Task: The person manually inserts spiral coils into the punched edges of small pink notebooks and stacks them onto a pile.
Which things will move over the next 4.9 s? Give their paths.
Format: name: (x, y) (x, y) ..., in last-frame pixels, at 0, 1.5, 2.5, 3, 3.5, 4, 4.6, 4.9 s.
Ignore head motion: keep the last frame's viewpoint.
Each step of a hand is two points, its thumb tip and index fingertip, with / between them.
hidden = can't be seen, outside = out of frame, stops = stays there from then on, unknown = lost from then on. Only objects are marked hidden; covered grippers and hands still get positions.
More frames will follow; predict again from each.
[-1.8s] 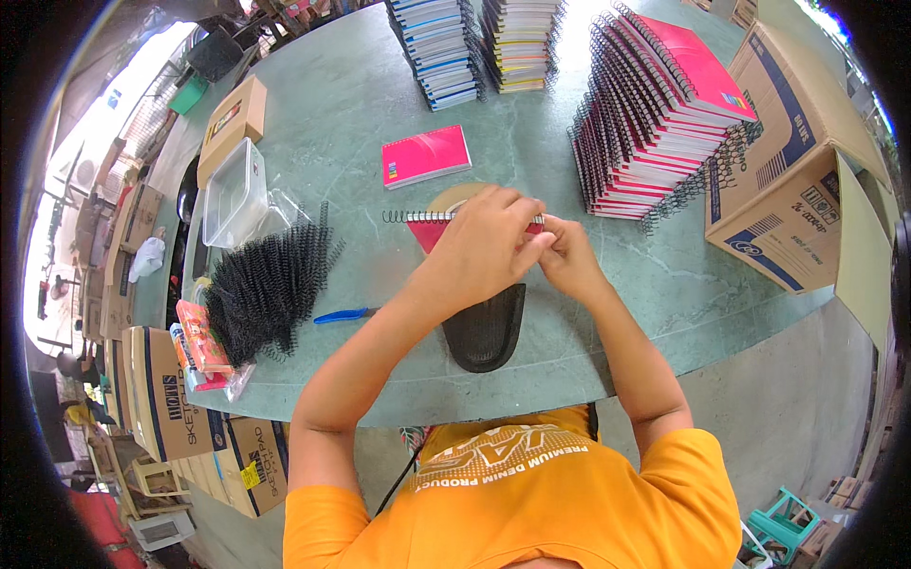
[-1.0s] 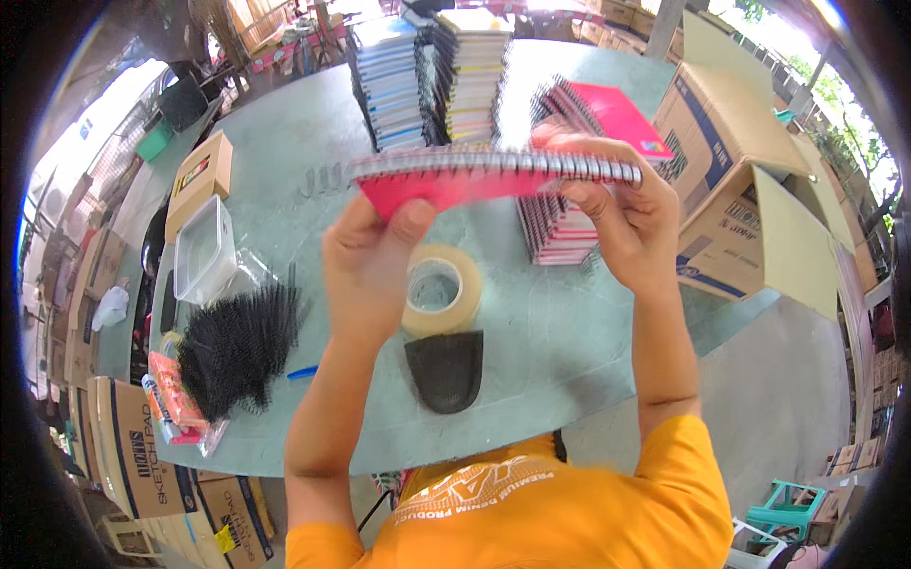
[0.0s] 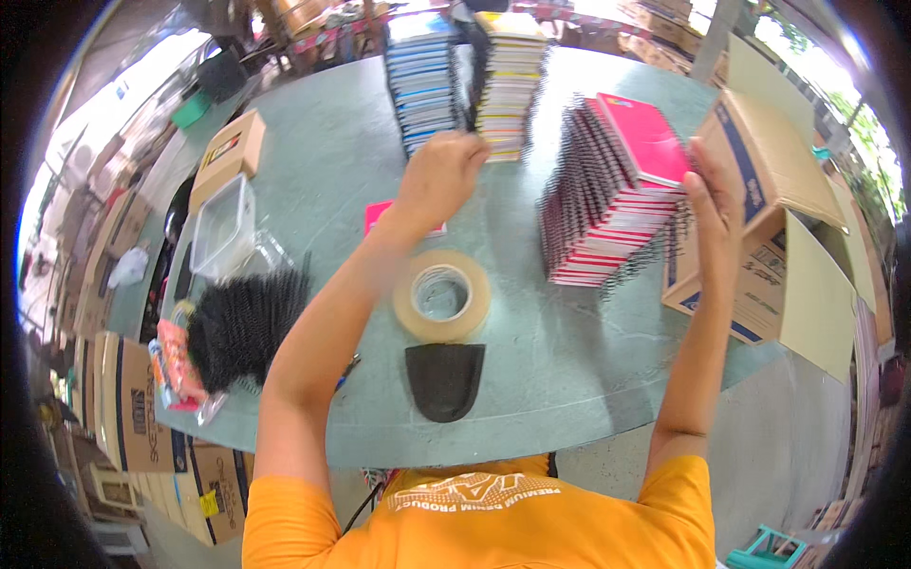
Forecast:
pink notebook: (387, 218) (408, 289) (404, 276) (421, 279) (423, 285) (426, 292) (421, 285) (396, 297)
black spiral coil: hidden hidden hidden hidden hidden (368, 301) (356, 293) (358, 260)
left hand: (484, 168)/(480, 157) (358, 316)/(362, 269) (384, 319)/(366, 273) (396, 334)/(377, 285) (397, 331)/(381, 276) (387, 301)/(376, 288) (376, 278)/(370, 279) (377, 288)/(368, 275)
right hand: (691, 177)/(692, 148) (410, 291)/(404, 265) (405, 285)/(407, 257) (418, 282)/(420, 263) (411, 290)/(407, 270) (412, 289)/(408, 273) (411, 282)/(408, 271) (399, 275)/(399, 262)

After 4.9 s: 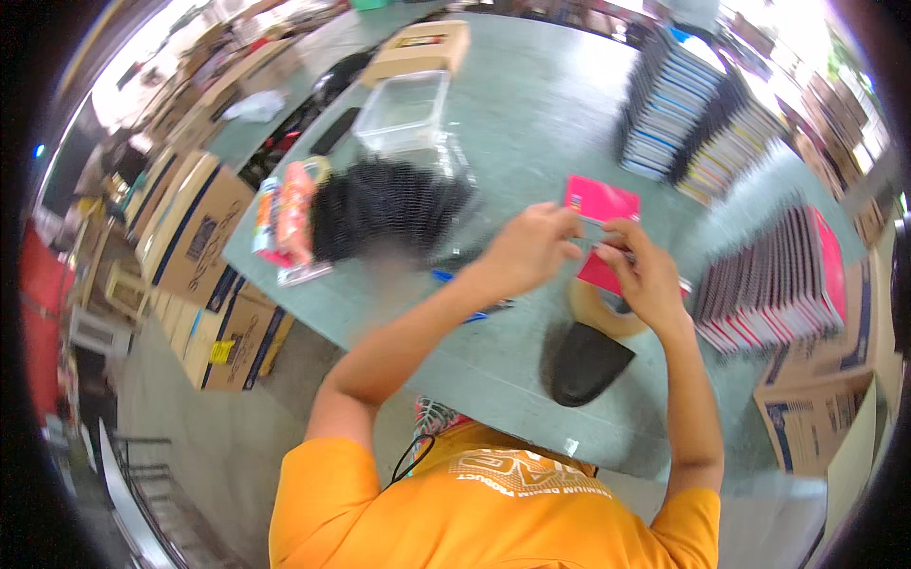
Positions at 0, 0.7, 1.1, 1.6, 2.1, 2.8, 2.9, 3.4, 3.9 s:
pink notebook: (623, 276) (622, 276) (612, 278) (626, 285) (646, 295) (606, 283) (634, 299) (607, 287) (621, 298)
black rubber pad: (588, 364) (558, 326) (569, 222) (618, 227) (633, 270) (614, 326) (615, 260) (560, 366) (560, 366)
black spiral coil: (569, 218) (566, 221) (587, 254) hidden hidden (575, 255) (578, 257) (597, 267) (605, 275)
left hand: (574, 252)/(570, 236) (557, 301)/(582, 277) (562, 252)/(580, 216) (612, 253)/(635, 214) (615, 277)/(640, 241) (604, 298)/(629, 272) (606, 286)/(627, 257) (605, 297)/(611, 268) (627, 300)/(625, 275)
right hand: (601, 253)/(606, 242) (639, 292)/(639, 272) (627, 289)/(626, 269) (634, 299)/(634, 283) (644, 299)/(644, 278) (626, 302)/(620, 281) (625, 306)/(619, 284) (634, 296)/(628, 273) (643, 309)/(641, 290)

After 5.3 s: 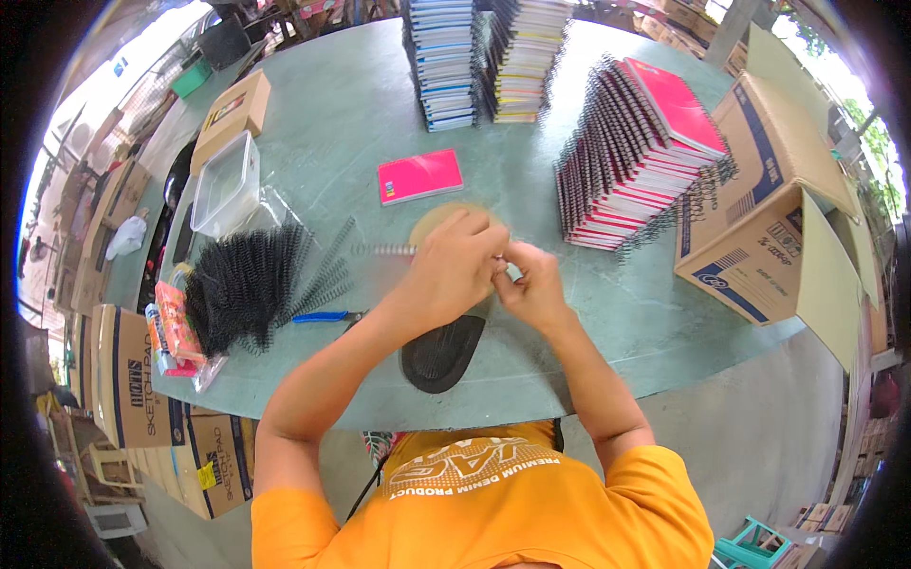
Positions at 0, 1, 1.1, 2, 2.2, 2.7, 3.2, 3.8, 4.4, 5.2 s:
pink notebook: (467, 262) (680, 105) (680, 99) (671, 94) stops
pink notebook: (420, 175) (420, 175) (420, 175) (427, 177) (413, 183) (482, 233) (451, 249) (441, 251) (454, 244) (454, 243)
black spiral coil: (420, 252) (644, 99) (649, 93) hidden hidden hidden hidden hidden hidden hidden
black spiral coil: hidden hidden hidden hidden hidden hidden (348, 243) (323, 243) (360, 254) (365, 250)
left hand: (493, 267)/(500, 245) (427, 253)/(421, 241) (424, 256)/(418, 246) (405, 256)/(398, 254) (402, 247)/(394, 238) (470, 245)/(466, 214) (394, 264)/(386, 251) (349, 246)/(338, 223) (381, 258)/(376, 240) (392, 253)/(388, 231)
right hand: (489, 264)/(494, 257) (684, 75)/(695, 79) (672, 82)/(680, 86) (428, 204)/(425, 190) (431, 187)/(419, 177) (519, 230)/(521, 204) (466, 247)/(460, 226) (444, 235)/(436, 224) (407, 250)/(417, 230) (423, 245)/(421, 234)

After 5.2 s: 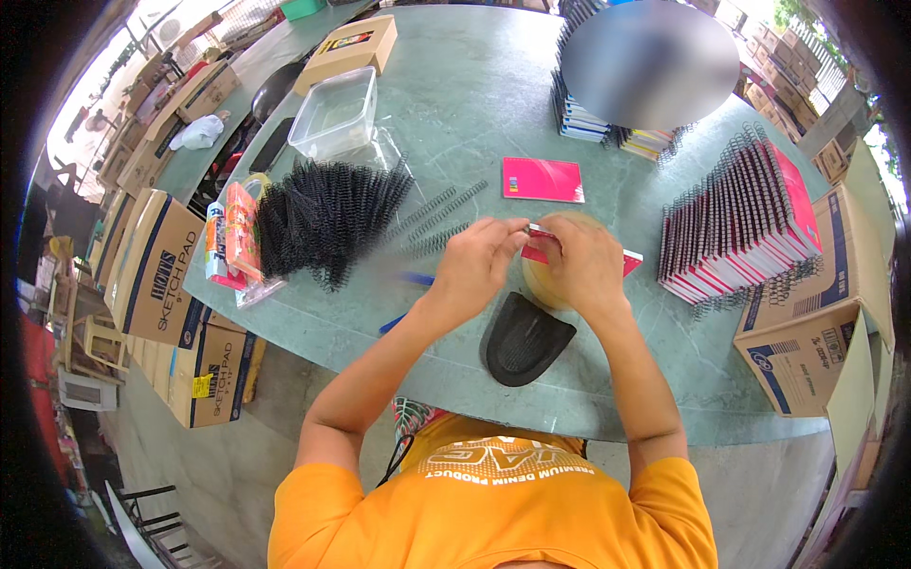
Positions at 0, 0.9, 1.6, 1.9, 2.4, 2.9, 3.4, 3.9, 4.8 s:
pink notebook: (581, 252) (563, 247) (563, 243) (572, 249) (572, 251) (572, 252) (581, 257) (601, 266) (554, 249)
black rubber pad: (525, 340) (525, 340) (525, 340) (526, 359) (524, 260) (521, 217) (558, 225) (573, 271) (531, 339)
black spiral coil: (491, 228) (496, 221) (503, 215) (506, 213) (511, 210) (549, 229) (578, 244) (566, 240) (545, 234)
left hand: (518, 240)/(519, 217) (524, 232)/(513, 212) (539, 241)/(526, 224) (545, 332)/(542, 297) (503, 250)/(524, 219) (515, 258)/(541, 228) (543, 242)/(563, 210) (563, 259)/(582, 230) (613, 280)/(623, 263)
right hand: (545, 243)/(545, 231) (543, 241)/(542, 226) (553, 227)/(552, 213) (600, 244)/(601, 228) (587, 259)/(582, 242) (583, 270)/(578, 250) (580, 272)/(575, 250) (582, 270)/(574, 247) (592, 273)/(582, 268)

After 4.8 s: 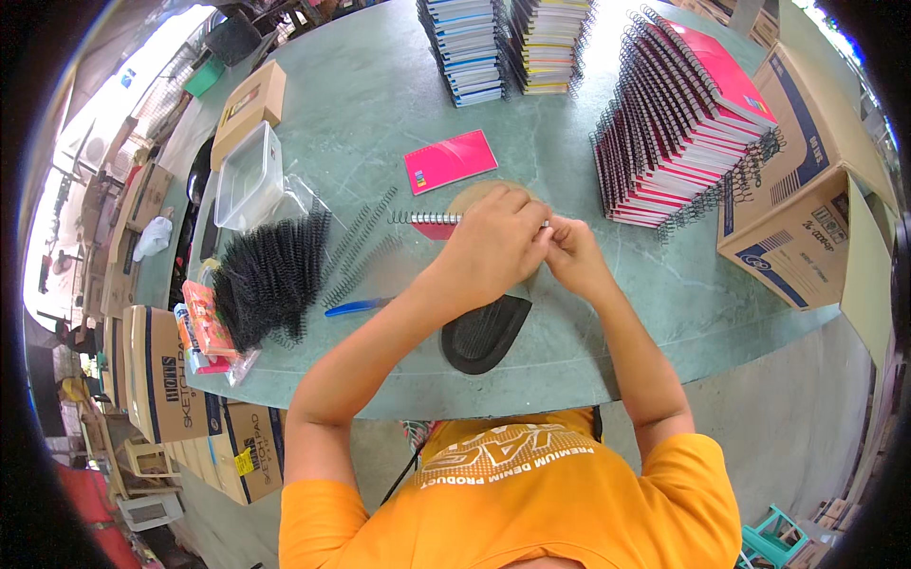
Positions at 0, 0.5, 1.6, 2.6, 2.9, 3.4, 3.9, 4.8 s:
pink notebook: (470, 230) (497, 238) (724, 69) hidden hidden hidden hidden (717, 61)
pink notebook: (450, 161) (450, 161) (450, 161) (456, 160) (453, 157) (455, 161) (441, 184) (479, 217)
black spiral coil: (455, 219) (493, 228) (687, 62) hidden hidden hidden hidden hidden
left hand: (539, 241)/(542, 219) (491, 238)/(490, 221) (464, 250)/(463, 237) (400, 232)/(399, 225) (412, 233)/(409, 226) (443, 242)/(441, 232) (431, 206)/(424, 175) (379, 237)/(372, 225)
right hand: (526, 237)/(514, 234) (517, 244)/(508, 226) (742, 69)/(733, 64) (435, 191)/(427, 176) (440, 173)/(432, 165) (449, 172)/(423, 162) (501, 183)/(495, 159) (492, 209)/(478, 197)

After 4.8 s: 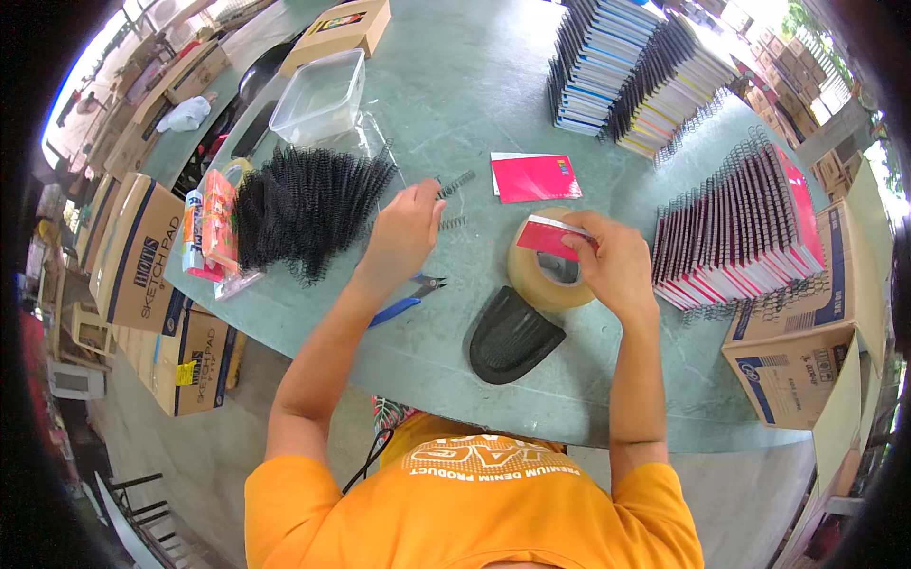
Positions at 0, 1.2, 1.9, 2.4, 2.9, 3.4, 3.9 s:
pink notebook: (558, 239) (566, 241) (578, 243) (576, 246) (566, 241) (583, 246) (582, 250)
black rubber pad: (512, 336) (512, 336) (512, 336) (512, 336) (515, 342) (495, 214) (488, 204)
black spiral coil: (427, 228) (476, 220) (473, 221) (472, 223) (471, 218) hidden hidden
left hand: (445, 213)/(442, 199) (511, 217)/(504, 221) (510, 233)/(500, 224) (508, 225)/(505, 211) (513, 318)/(515, 289) (484, 230)/(501, 197) (484, 230)/(504, 192)
right hand: (572, 237)/(563, 221) (571, 241)/(552, 221) (543, 238)/(535, 221) (539, 234)/(535, 216) (552, 233)/(562, 213) (580, 250)/(581, 233) (579, 255)/(581, 235)

